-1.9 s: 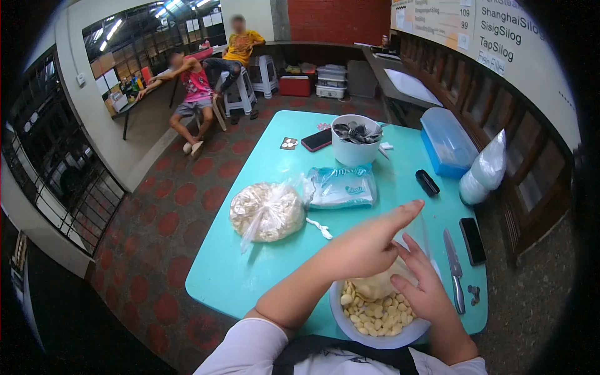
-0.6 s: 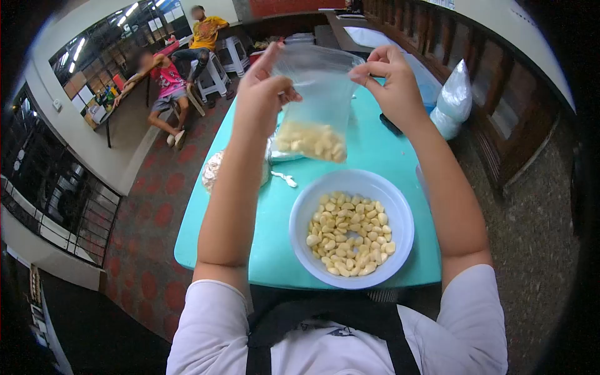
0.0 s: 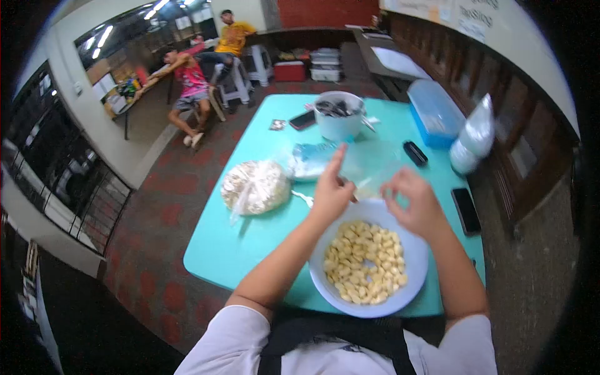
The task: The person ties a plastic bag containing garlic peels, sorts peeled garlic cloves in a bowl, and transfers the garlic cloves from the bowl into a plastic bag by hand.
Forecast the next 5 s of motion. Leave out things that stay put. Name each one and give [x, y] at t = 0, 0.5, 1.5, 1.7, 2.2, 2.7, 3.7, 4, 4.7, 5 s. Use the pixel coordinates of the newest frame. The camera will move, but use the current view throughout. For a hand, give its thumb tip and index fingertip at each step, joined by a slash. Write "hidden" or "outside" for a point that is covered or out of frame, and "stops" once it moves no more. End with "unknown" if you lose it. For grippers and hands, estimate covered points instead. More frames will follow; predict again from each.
clear plastic bag of peeled garlic: [370, 173] [370, 169] [364, 167] [362, 176] [351, 173] [351, 171] stops
left hand: [349, 187]/[341, 142] [344, 180]/[354, 157] [343, 174]/[348, 160] [337, 187]/[347, 172] [331, 193]/[332, 161] [333, 195]/[331, 160] [334, 196]/[334, 161] [334, 196]/[335, 162] [333, 198]/[342, 171] [333, 201]/[346, 181]
right hand: [386, 200]/[384, 190] [347, 248]/[344, 223] [347, 261]/[352, 230] [346, 250]/[351, 225] [336, 266]/[345, 244] [331, 281]/[337, 265] [350, 301]/[333, 281] [354, 308]/[330, 285] [356, 302]/[331, 288] [353, 301]/[333, 286]

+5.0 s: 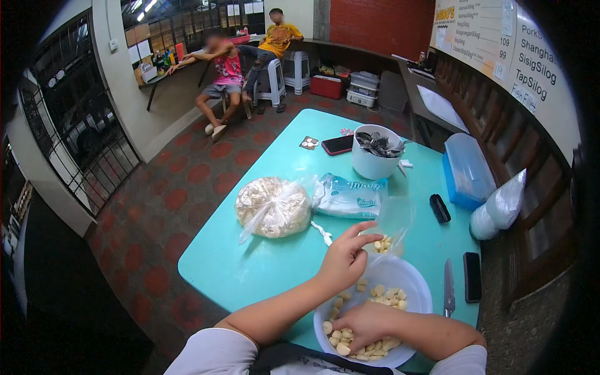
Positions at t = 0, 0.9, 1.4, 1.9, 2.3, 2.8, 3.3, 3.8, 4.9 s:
clear plastic bag of peeled garlic: [392, 228] [391, 229] [388, 231] [396, 213] [392, 222] [380, 234] [390, 235] [391, 232] [388, 237]
handful of peeled garlic cloves: [345, 337] [351, 320] [384, 289] [388, 235] [381, 239] hidden hidden hidden hidden
left hand: [360, 252]/[379, 235] [369, 251]/[371, 211] [369, 252]/[369, 209] [372, 255]/[373, 210] [371, 259]/[380, 213] [368, 250]/[367, 206] [369, 253]/[370, 208] [373, 258]/[375, 211] [372, 258]/[374, 213]
right hand: [350, 351]/[332, 332] [351, 338]/[342, 320] [373, 310]/[369, 295] [395, 216]/[384, 212] [386, 223]/[382, 215] [382, 241]/[385, 220] [377, 308]/[381, 291] [368, 334]/[361, 314] [345, 348]/[340, 328]

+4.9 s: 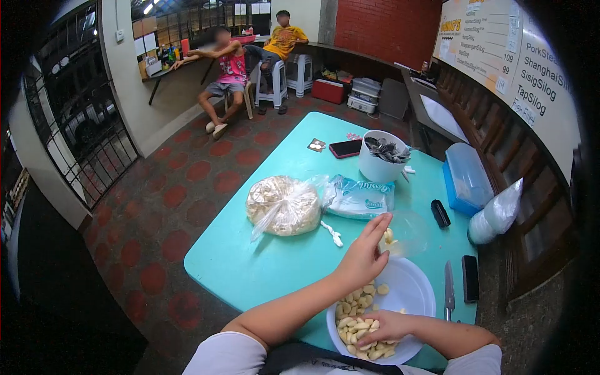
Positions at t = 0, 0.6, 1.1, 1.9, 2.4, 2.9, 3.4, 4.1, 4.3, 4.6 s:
handful of peeled garlic cloves: [362, 330] [408, 304] [423, 305] [399, 239] [390, 234] hidden hidden hidden hidden hidden
right hand: [358, 342]/[350, 325] [407, 302]/[394, 299] [421, 302]/[411, 300] [397, 212]/[391, 219] [397, 209]/[386, 212] [409, 253]/[404, 239] [355, 297]/[355, 276] [353, 349]/[347, 331] [356, 349]/[350, 332] [356, 346]/[352, 335]

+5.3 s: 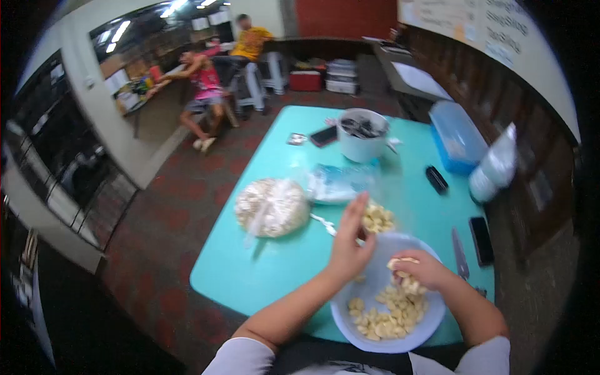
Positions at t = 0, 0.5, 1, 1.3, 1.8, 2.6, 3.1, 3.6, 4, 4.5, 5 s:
clear plastic bag of peeled garlic: [382, 214] [377, 218] [381, 210] [383, 211] [386, 211] [388, 212] [387, 212] [386, 212] [386, 211] [380, 194] [380, 211]
handful of peeled garlic cloves: [406, 277] [377, 212] hidden hidden hidden hidden hidden hidden hidden hidden hidden
handful of peeled garlic cloves: hidden hidden hidden hidden [377, 325] [384, 325] [417, 275] [402, 277] [421, 243] [386, 213] [384, 216]
left hand: [369, 235]/[365, 191] [366, 232]/[357, 190] [359, 230]/[350, 188] [366, 233]/[359, 188] [370, 234]/[364, 191] stops
right hand: [394, 264]/[388, 266] [381, 190]/[373, 192] [394, 261]/[389, 248] [389, 312]/[389, 290] [371, 344]/[369, 313] [375, 334]/[371, 329] [422, 268]/[409, 267] [405, 271]/[395, 269] [436, 222]/[418, 226] [386, 189]/[375, 194] [389, 199]/[393, 184]

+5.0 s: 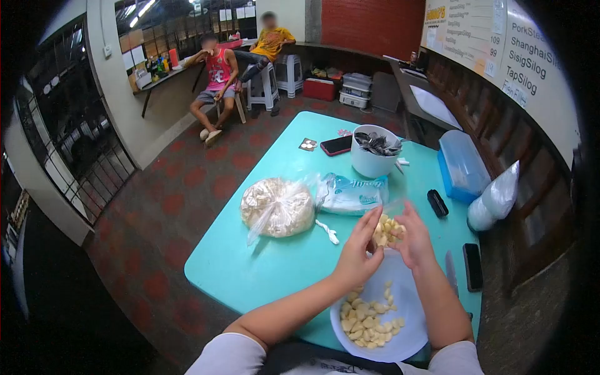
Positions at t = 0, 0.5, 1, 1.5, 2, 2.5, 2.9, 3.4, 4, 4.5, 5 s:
handful of peeled garlic cloves: hidden hidden hidden hidden [363, 337] [376, 317] [423, 260] hidden hidden hidden hidden
left hand: [378, 248]/[380, 205] [376, 246]/[378, 203] [378, 248]/[382, 206] [378, 250]/[383, 208] [382, 254]/[388, 212] [381, 252]/[385, 209] [380, 253]/[384, 210] [388, 245]/[383, 200] [395, 208]/[383, 178] [373, 212]/[368, 186] [219, 287]/[237, 278]
right hand: [398, 215]/[401, 202] [413, 229]/[413, 211] [385, 285]/[384, 273] [352, 324]/[348, 304] [355, 354]/[345, 330] [366, 332]/[358, 319] [413, 265]/[405, 248] [389, 233]/[389, 212] [408, 205]/[414, 209] [447, 230]/[449, 215] [446, 313]/[446, 306]

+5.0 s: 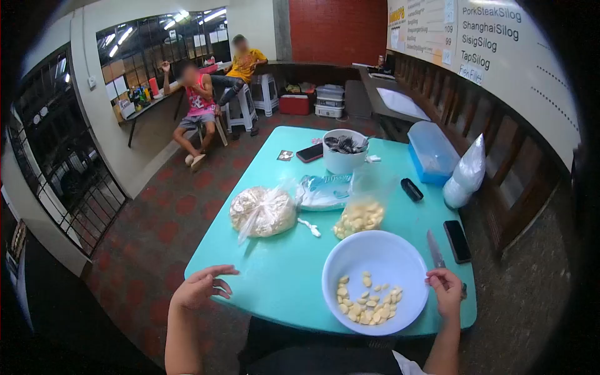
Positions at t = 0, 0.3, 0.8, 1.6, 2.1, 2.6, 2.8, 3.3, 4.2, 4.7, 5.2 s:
handful of peeled garlic cloves: [369, 305] [369, 305] [369, 305] [369, 305] [369, 305] [369, 305] [369, 305] [369, 305] [369, 305] [348, 310] [360, 321]
left hand: [215, 275]/[231, 269] [206, 261]/[213, 251] [248, 252]/[253, 238] [213, 240]/[203, 226] [211, 234]/[203, 227] [211, 232]/[206, 228] [211, 234]/[206, 229] [211, 238]/[204, 231] [349, 181]/[344, 158] [362, 185]/[363, 171] [351, 192]/[354, 181]
right hand: [431, 280]/[430, 273] [439, 284]/[436, 280] [434, 297]/[428, 294] [377, 347]/[380, 345] [356, 351]/[354, 352] [377, 348]/[379, 345] [381, 350]/[385, 350] [380, 307]/[388, 288] [350, 293]/[354, 276] [338, 313]/[338, 306] [348, 319]/[347, 317]

